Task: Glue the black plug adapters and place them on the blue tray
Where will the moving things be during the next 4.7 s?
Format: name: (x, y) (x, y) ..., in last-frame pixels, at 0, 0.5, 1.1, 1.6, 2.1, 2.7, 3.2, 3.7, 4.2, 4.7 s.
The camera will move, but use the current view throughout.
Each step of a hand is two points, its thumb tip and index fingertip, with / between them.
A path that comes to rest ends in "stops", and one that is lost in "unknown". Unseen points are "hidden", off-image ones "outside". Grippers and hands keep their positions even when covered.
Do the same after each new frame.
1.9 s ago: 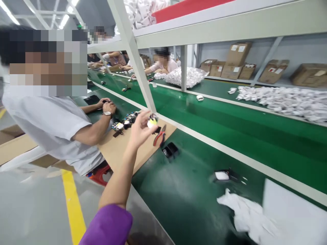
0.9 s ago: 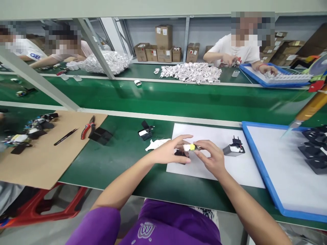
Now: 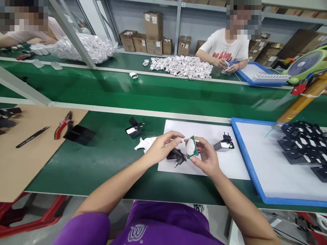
green circuit board with black plug cap: (191, 148) (183, 150) (185, 154) (205, 136) (199, 148) (188, 157) (186, 155) (218, 158) hidden (218, 219)
black adapter housing: (172, 155) hidden hidden (174, 155) (178, 150) (177, 154) (177, 155) (168, 147) (135, 164) (127, 161)
left hand: (183, 142)/(186, 138) (186, 151)/(187, 140) (188, 149)/(186, 144) (171, 168)/(184, 148) (184, 165)/(183, 142) (185, 167)/(187, 146) (186, 167)/(187, 146) (179, 161)/(176, 129) (168, 164)/(132, 122) (161, 162)/(123, 127)
right hand: (189, 157)/(192, 139) (185, 160)/(190, 140) (185, 159)/(181, 162) (215, 139)/(208, 130) (205, 158)/(204, 140) (190, 173)/(197, 149) (189, 169)/(195, 149) (243, 171)/(220, 140) unknown

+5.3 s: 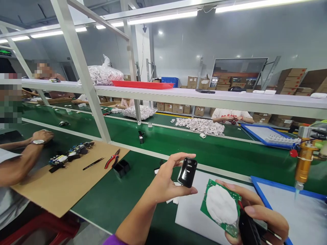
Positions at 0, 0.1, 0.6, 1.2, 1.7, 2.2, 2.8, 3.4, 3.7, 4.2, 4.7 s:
green circuit board with black plug cap: (222, 206) (222, 207) (219, 199) (215, 193) (209, 187) (207, 184) (208, 185) (208, 188) (208, 190) (207, 188) (207, 183)
black adapter housing: (187, 172) (188, 172) (194, 178) (195, 177) (195, 178) (197, 177) (197, 178) stops
left hand: (198, 195)/(192, 157) (198, 196)/(192, 157) (200, 197)/(198, 162) (199, 195)/(200, 164) (202, 197)/(206, 168) (204, 197)/(208, 167) (204, 200)/(209, 167) (206, 200)/(210, 170) stops
right hand: (230, 220)/(248, 212) (230, 221)/(247, 212) (228, 217)/(246, 206) (217, 210)/(238, 199) (210, 208)/(225, 194) (208, 205)/(221, 188) (210, 207)/(222, 186) (213, 207)/(220, 196) (216, 208)/(219, 199) (212, 206)/(217, 196) (208, 197)/(214, 179)

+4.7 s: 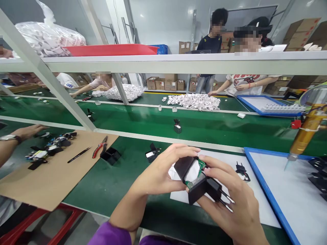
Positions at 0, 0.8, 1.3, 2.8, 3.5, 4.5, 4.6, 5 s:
green circuit board with black plug cap: (194, 173) (195, 149) (189, 143) (166, 125) (166, 127) (162, 126) (162, 126) (178, 133)
black adapter housing: (185, 169) (190, 150) (187, 145) (166, 127) (166, 129) (162, 128) (163, 127) (178, 134)
left hand: (193, 187)/(200, 156) (191, 160)/(194, 139) (188, 145)/(190, 136) (165, 122)/(165, 117) (166, 125)/(166, 118) (163, 127)/(163, 118) (163, 127)/(163, 118) (178, 133)/(179, 125)
right hand: (196, 187)/(202, 170) (190, 154)/(192, 138) (186, 148)/(189, 137) unknown

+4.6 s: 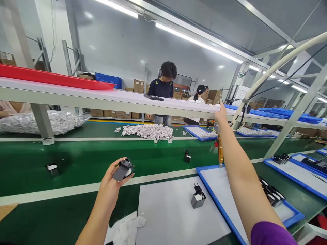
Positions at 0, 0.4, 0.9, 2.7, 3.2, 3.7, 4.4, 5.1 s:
green circuit board with black plug cap: (126, 170) (145, 174) (168, 193) (173, 212) (173, 210) stops
black adapter housing: (126, 171) (145, 175) (169, 201) (173, 217) stops
black plug adapter: (187, 157) (187, 157) (187, 157) hidden hidden (206, 207) (190, 206) (190, 206)
black plug adapter: (53, 169) (53, 169) (53, 169) (53, 169) (125, 163) (133, 160) (171, 224) (173, 232)
gold glue dispenser: (221, 151) (221, 151) (221, 151) (221, 151) hidden hidden (225, 151) (210, 162)
left hand: (126, 171)/(125, 160) (145, 174)/(144, 164) (171, 191)/(172, 185) (172, 235)/(168, 196) (125, 169)/(120, 151) (130, 165)/(129, 148) outside/(167, 216) outside/(158, 240)

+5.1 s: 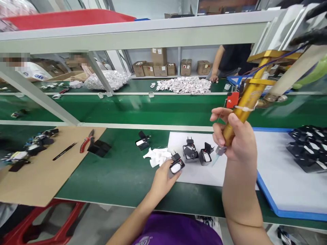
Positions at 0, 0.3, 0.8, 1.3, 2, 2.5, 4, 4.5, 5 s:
green circuit board with black plug cap: (190, 151) (190, 151) (190, 151) (190, 151) (190, 151) (190, 151) (197, 158) (186, 168) (201, 168)
black adapter housing: (191, 156) (191, 156) (191, 156) (191, 156) (191, 156) (191, 156) (196, 160) (185, 171) (200, 171)
black plug adapter: (176, 167) (197, 165) (204, 164) (212, 165) (211, 163) (167, 142) (180, 135) stops
gold glue dispenser: (246, 103) (247, 102) (250, 101) (249, 100) (249, 101) (248, 100) (251, 97) (249, 101) (251, 103)
left hand: (180, 170)/(177, 164) (199, 172)/(196, 162) (205, 171)/(202, 159) (212, 172)/(209, 160) (211, 169)/(207, 158) (170, 145)/(166, 139) (193, 163)/(196, 157) (189, 175)/(187, 165) (203, 174)/(199, 160)
right hand: (230, 113)/(216, 113) (227, 113)/(217, 116) (230, 111)/(222, 122) (227, 111)/(215, 115) (235, 110)/(219, 111) (231, 109)/(221, 107) (232, 105)/(225, 106) (231, 108)/(222, 107) (226, 116)/(216, 121)

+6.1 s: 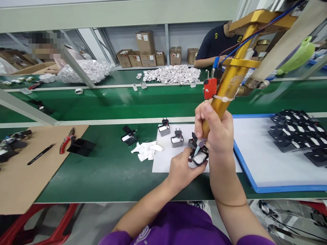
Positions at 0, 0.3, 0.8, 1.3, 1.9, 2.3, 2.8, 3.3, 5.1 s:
green circuit board with black plug cap: (199, 157) (195, 154) (169, 152) (169, 152) (169, 152) (169, 152) (169, 152) (169, 152) hidden
black adapter housing: (199, 159) (195, 156) (170, 154) (170, 154) (170, 154) (170, 154) (170, 154) (170, 154) hidden
black plug adapter: (193, 142) (193, 142) (193, 142) (198, 143) (197, 159) (193, 157) (194, 157) (206, 155) hidden
gold glue dispenser: (226, 90) (225, 87) (233, 83) (243, 84) (232, 87) (229, 90) (229, 90) (230, 89) (268, 77)
left hand: (203, 161)/(194, 157) (197, 160)/(191, 152) (174, 156)/(167, 142) (192, 154)/(200, 138) (198, 164)/(194, 157) (195, 163)/(190, 152) (196, 162)/(191, 152) (209, 158)/(199, 152) unknown
right hand: (204, 104)/(201, 118) (214, 99)/(197, 102) (221, 88)/(210, 95) (224, 93)/(221, 100) (211, 97)/(203, 102) (206, 102)/(198, 110) (209, 101)/(201, 110) (207, 102)/(203, 115) (198, 153)/(209, 137)

